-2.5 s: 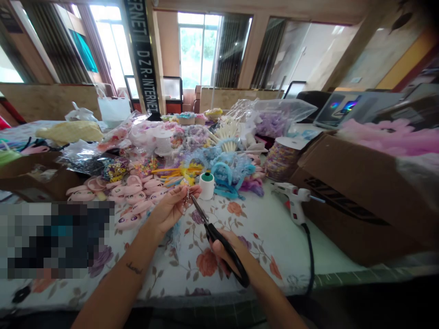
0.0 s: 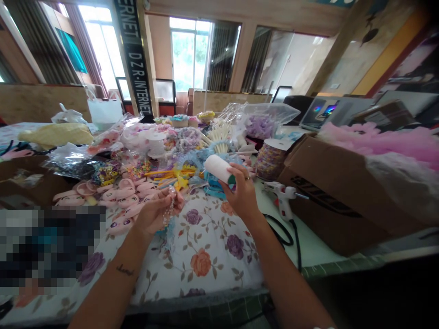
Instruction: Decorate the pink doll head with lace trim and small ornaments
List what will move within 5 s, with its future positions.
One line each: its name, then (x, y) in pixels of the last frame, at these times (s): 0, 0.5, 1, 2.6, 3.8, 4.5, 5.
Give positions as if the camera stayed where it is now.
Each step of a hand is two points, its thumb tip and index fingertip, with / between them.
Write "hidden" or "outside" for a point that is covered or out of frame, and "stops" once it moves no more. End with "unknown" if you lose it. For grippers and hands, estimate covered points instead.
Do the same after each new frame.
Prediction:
white thread spool with green core: (220, 170) (215, 176) (206, 183) (212, 179) (222, 174) (217, 205) (235, 186)
short string of beads: (169, 210) (184, 190) (181, 195) (112, 158) (208, 202) (187, 193) (197, 204)
left hand: (175, 198)/(172, 196) (183, 191)/(182, 193) (181, 189)/(179, 189) (112, 154)/(109, 155) (210, 200)/(209, 200) (188, 185)/(187, 185) (200, 195)/(200, 195)
right hand: (223, 180)/(225, 169) (219, 183)/(227, 176) (207, 193)/(217, 180) (215, 186)/(225, 177) (225, 183)/(237, 176) (216, 198)/(216, 191) (249, 175)/(232, 180)

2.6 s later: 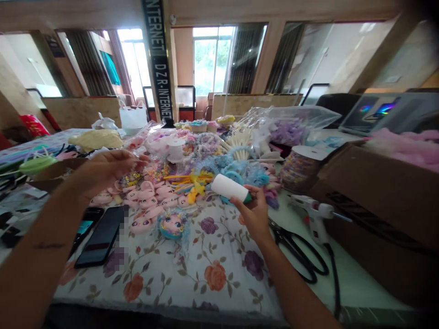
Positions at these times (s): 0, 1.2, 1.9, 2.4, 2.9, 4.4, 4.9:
white thread spool with green core: (230, 189) (242, 184) (234, 217) (256, 199) (250, 186) hidden (96, 169)
short string of beads: (137, 164) (226, 214) (203, 202) (213, 214) (216, 215) hidden hidden
left hand: (138, 160)/(135, 161) (228, 212)/(227, 211) (205, 194)/(204, 193) (217, 205)/(217, 205) (216, 210)/(217, 211) unknown
right hand: (233, 196)/(245, 188) (244, 194)/(258, 187) (234, 209)/(235, 202) (273, 189)/(253, 192) (268, 188)/(258, 183) (97, 178)/(85, 176) (104, 180)/(98, 179)

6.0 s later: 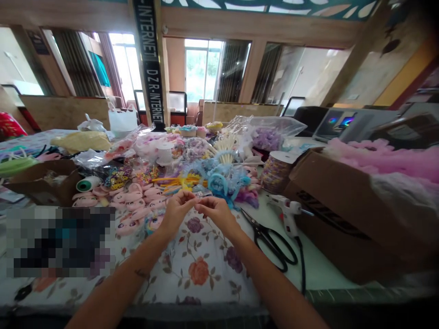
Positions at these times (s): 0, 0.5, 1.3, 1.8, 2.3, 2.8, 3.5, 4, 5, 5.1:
short string of beads: (195, 202) (198, 209) (203, 217) (198, 205) (201, 208) (198, 217) (196, 211) (199, 218) (199, 209) (197, 208)
left hand: (199, 198)/(195, 198) (199, 206)/(195, 203) (199, 210)/(201, 203) (195, 201)/(192, 199) (197, 203)/(195, 207) (197, 216)/(197, 220) (197, 205)/(195, 206) (194, 219)/(197, 223) (199, 209)/(198, 207) (198, 207)/(197, 206)
right hand: (195, 206)/(195, 206) (198, 213)/(199, 218) (200, 212)/(202, 219) (200, 204)/(200, 207) (200, 205)/(201, 210) (201, 216)/(201, 220) (198, 205)/(198, 209) (202, 221)/(202, 225) (196, 206)/(201, 210) (195, 208)/(199, 211)

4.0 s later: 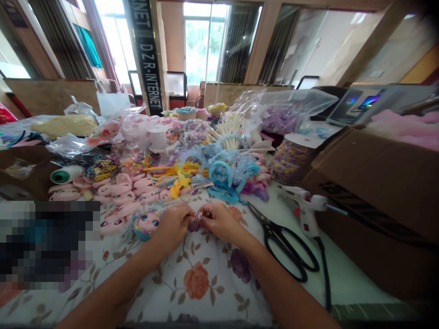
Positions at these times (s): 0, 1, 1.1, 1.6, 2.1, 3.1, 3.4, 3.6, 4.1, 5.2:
short string of beads: (197, 216) (197, 205) (195, 204) (193, 199) (196, 205) (193, 208) (195, 207) (192, 207) stops
left hand: (191, 216)/(195, 222) (197, 206)/(197, 202) (196, 204)/(195, 201) (192, 199)/(187, 199) (195, 203)/(189, 202) (192, 201)/(193, 199) (195, 204)/(196, 204) (193, 202)/(193, 196) (193, 201)/(191, 198) (192, 200)/(185, 201)
right hand: (201, 218)/(200, 224) (193, 202)/(199, 206) (192, 205)/(198, 207) (195, 204)/(200, 194) (195, 203)/(196, 205) (193, 208)/(195, 212) (194, 209)/(200, 214) (193, 207)/(198, 209) (192, 209)/(196, 213) (195, 204)/(202, 209)

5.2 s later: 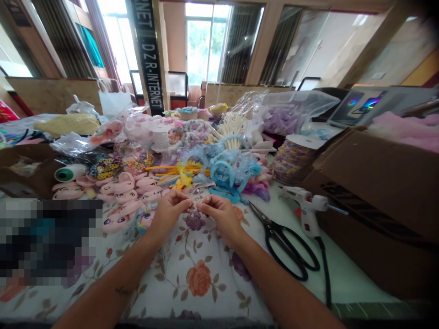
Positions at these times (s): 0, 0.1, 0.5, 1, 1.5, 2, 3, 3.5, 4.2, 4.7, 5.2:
left hand: (194, 199)/(188, 200) (194, 198)/(189, 196) (200, 205)/(200, 209) (197, 200)/(195, 198) (198, 202)/(195, 203) (200, 203)/(193, 194) (193, 193)/(192, 192) (197, 201)/(195, 201) (194, 196)/(192, 197) (194, 199)/(195, 195) (195, 199)/(196, 199)
right hand: (198, 203)/(204, 208) (196, 204)/(202, 210) (192, 214)/(197, 218) (194, 207)/(198, 214) (197, 201)/(199, 208) (200, 197)/(198, 201) (197, 201)/(197, 203) (191, 211)/(194, 213) (196, 204)/(198, 205) (198, 203)/(199, 208) (192, 207)/(195, 213)

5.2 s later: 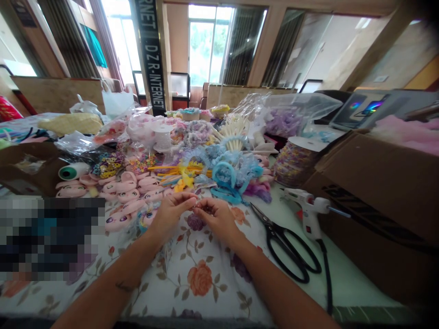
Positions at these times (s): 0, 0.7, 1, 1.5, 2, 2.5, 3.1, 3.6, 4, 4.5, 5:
pink doll head with blue lace: (147, 218) (147, 218) (147, 218) (147, 218) (147, 218) (147, 218) (147, 234) (144, 245) (185, 214) (209, 212) (208, 220)
left hand: (198, 199)/(198, 199) (196, 197)/(193, 199) (197, 198)/(195, 200) (198, 204)/(196, 208) (175, 193)/(174, 185) (158, 217)/(163, 202) (158, 222)/(157, 210) (155, 235)/(159, 207) (187, 214)/(180, 172) (203, 218)/(197, 192) (201, 221)/(205, 212)
right hand: (194, 207)/(197, 214) (196, 204)/(196, 206) (198, 203)/(197, 204) (195, 207)/(199, 212) (205, 203)/(205, 206) (211, 207)/(211, 206) (188, 219)/(187, 220) (174, 235)/(176, 216) (189, 232)/(196, 195) (211, 220)/(215, 205) (209, 228)/(213, 211)

